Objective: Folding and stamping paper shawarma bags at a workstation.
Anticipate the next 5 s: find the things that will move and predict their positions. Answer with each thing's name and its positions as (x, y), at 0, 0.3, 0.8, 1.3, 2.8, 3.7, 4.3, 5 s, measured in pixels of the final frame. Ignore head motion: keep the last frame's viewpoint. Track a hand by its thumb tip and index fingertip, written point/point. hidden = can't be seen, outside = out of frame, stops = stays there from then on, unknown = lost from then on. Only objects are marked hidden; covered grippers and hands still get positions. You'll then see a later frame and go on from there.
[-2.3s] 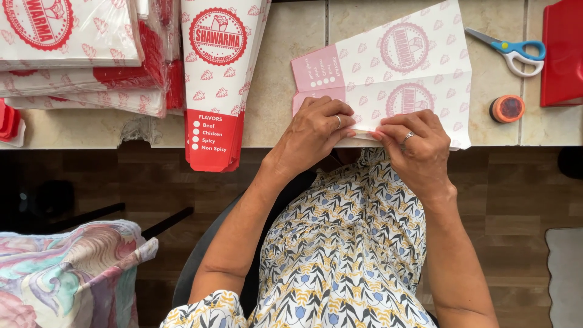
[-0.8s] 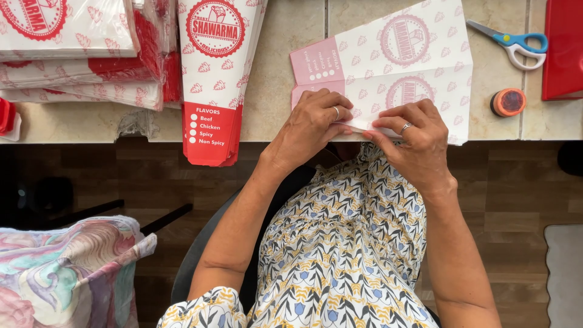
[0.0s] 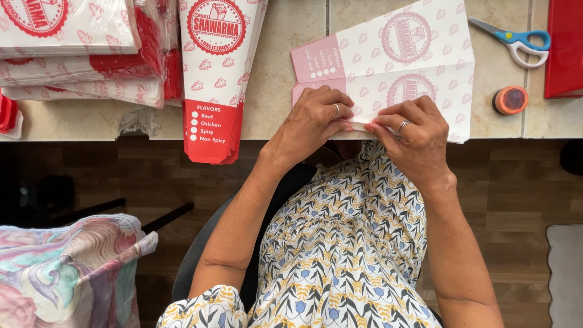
left hand: (355, 127)/(348, 120) (353, 129)/(349, 119) (352, 126)/(350, 119) (352, 128)/(350, 118) (327, 119)/(324, 115) (320, 112)/(319, 113) (313, 118)/(305, 115) (314, 106)/(301, 110)
right hand: (369, 119)/(377, 121) (367, 123)/(376, 122) (368, 121)/(377, 122) (366, 122)/(377, 121) (356, 125)/(362, 121) (355, 117)/(362, 117) (350, 121)/(356, 121) (357, 114)/(362, 112)

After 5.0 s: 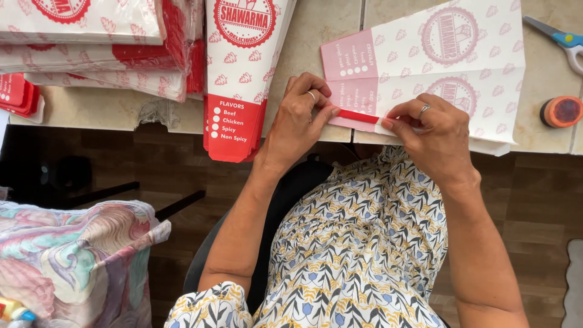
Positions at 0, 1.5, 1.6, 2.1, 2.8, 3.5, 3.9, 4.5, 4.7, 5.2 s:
small round orange stamp: (561, 112) (561, 112) (561, 112) (561, 112) (561, 112) (561, 112) (422, 134) (506, 143) (454, 138) (372, 120)
left hand: (339, 108)/(326, 111) (373, 149)/(385, 123) (376, 149)/(385, 122) (378, 171)/(389, 120) (375, 167)/(389, 118) (376, 164)/(389, 118) (374, 159)/(386, 119) (372, 150)/(386, 120) (366, 139)/(383, 120) (379, 150)/(374, 116)
right hand: (385, 119)/(391, 117) (409, 122)/(418, 119) (405, 124)/(416, 118) (438, 126)/(447, 127) (453, 129)/(467, 130) (536, 112)/(569, 110) (404, 136)/(417, 128) (482, 144)/(503, 138) (430, 143)/(449, 130) (379, 149)/(408, 117)

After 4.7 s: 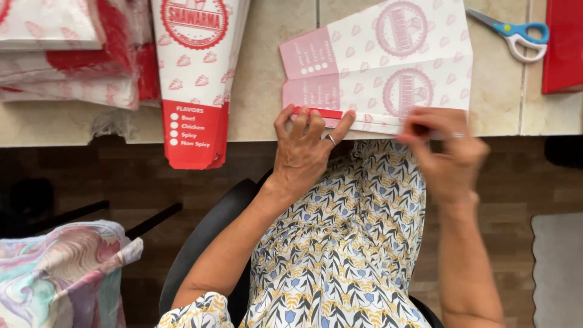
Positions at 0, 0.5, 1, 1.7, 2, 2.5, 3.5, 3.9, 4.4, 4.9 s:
red and white shawarma paper wrapper: (385, 67) (386, 71) (385, 71) (385, 72) (386, 71) (386, 59) (386, 79) (387, 83) (394, 89) (395, 88)
small round orange stamp: (416, 128) (338, 115) (294, 108) (273, 92) (263, 84) stops
left hand: (335, 135)/(350, 114) (349, 145)/(340, 111) (312, 119)/(304, 108) (284, 96)/(279, 83) (300, 115)/(308, 99) (349, 137)/(347, 129) (360, 131)/(353, 104) (332, 110)/(333, 107) (315, 94)/(318, 102) (313, 90)/(320, 96)
right hand: (395, 134)/(412, 120) (346, 143)/(371, 109) (369, 125)/(376, 127) (372, 124)/(374, 124) (370, 114)/(381, 122) (365, 103)/(374, 111) (375, 100)/(383, 97) (369, 107)/(372, 109) (397, 118)/(399, 117) (426, 122)/(429, 124)

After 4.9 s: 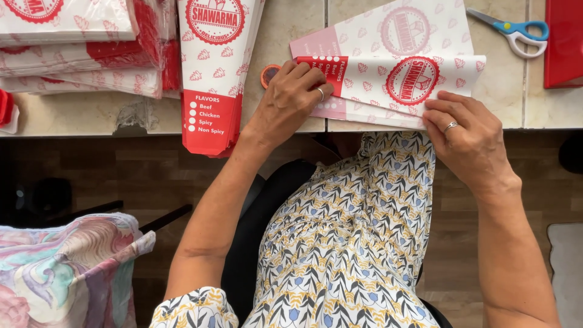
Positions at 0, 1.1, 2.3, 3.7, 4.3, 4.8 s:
small round orange stamp: (272, 77) (272, 77) (312, 63) (486, 61) (462, 117) (504, 97)
left hand: (318, 83)/(324, 88) (356, 118)/(352, 95) (367, 140)/(371, 97) (364, 143)/(373, 98) (375, 146)/(377, 100) (330, 106)/(373, 97)
right hand: (424, 112)/(427, 114) (427, 122)/(418, 115) (310, 68)/(307, 61) (469, 60)/(479, 51) (450, 119)/(460, 115) (495, 98)/(492, 92)

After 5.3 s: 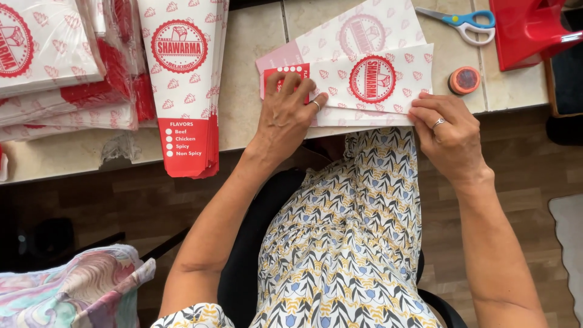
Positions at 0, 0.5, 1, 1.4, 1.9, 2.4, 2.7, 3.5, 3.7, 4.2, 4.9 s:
red and white shawarma paper wrapper: (353, 80) (352, 83) (348, 80) (346, 79) (350, 81) (350, 84) (342, 77) (182, 81) stops
red and white shawarma paper wrapper: (346, 46) (346, 46) (346, 46) (346, 46) (346, 46) (346, 46) (346, 46) (346, 46) (346, 46) (353, 69) (353, 68)
small round orange stamp: (465, 80) (469, 78) (351, 62) (415, 51) (274, 71) (460, 73) (463, 73) (470, 71) (465, 46) stops
left hand: (309, 98)/(321, 93) (349, 131)/(359, 105) (353, 131)/(358, 103) (352, 127)/(355, 101) (348, 132)/(359, 103) (331, 107)/(349, 95) (325, 91)/(360, 72) (214, 112)/(170, 91) (222, 110)/(170, 90) (296, 127)/(273, 80) (291, 123)/(265, 75)
right hand: (411, 110)/(413, 112) (450, 94)/(463, 81) (350, 72)/(342, 57) (409, 56)/(409, 41) (270, 79)/(263, 69) (451, 76)/(457, 59) (452, 77)/(461, 59) (462, 74)/(463, 65) (453, 78)/(458, 61) (408, 127)/(423, 94) (415, 125)/(426, 92)

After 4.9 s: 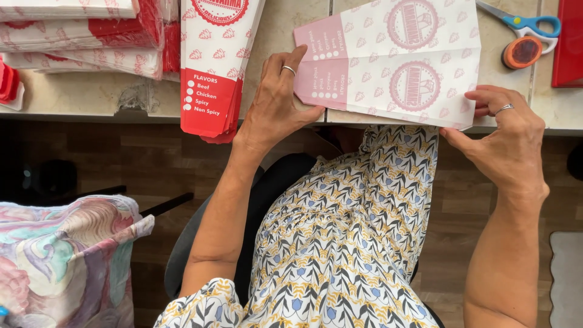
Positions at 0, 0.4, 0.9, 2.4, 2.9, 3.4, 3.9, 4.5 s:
left hand: (318, 104)/(303, 46) (315, 103)/(305, 73) (318, 104)/(306, 76) (323, 97)/(307, 78) (312, 98)/(304, 97) (312, 90)/(305, 89) (313, 87)/(302, 89) (315, 87)/(304, 70)
right hand: (448, 128)/(469, 95) (444, 127)/(473, 95) (367, 113)/(373, 108) (351, 104)/(356, 102) (351, 98)/(353, 101) (353, 95)/(356, 97) (354, 96)/(359, 94) (354, 92)/(359, 95)

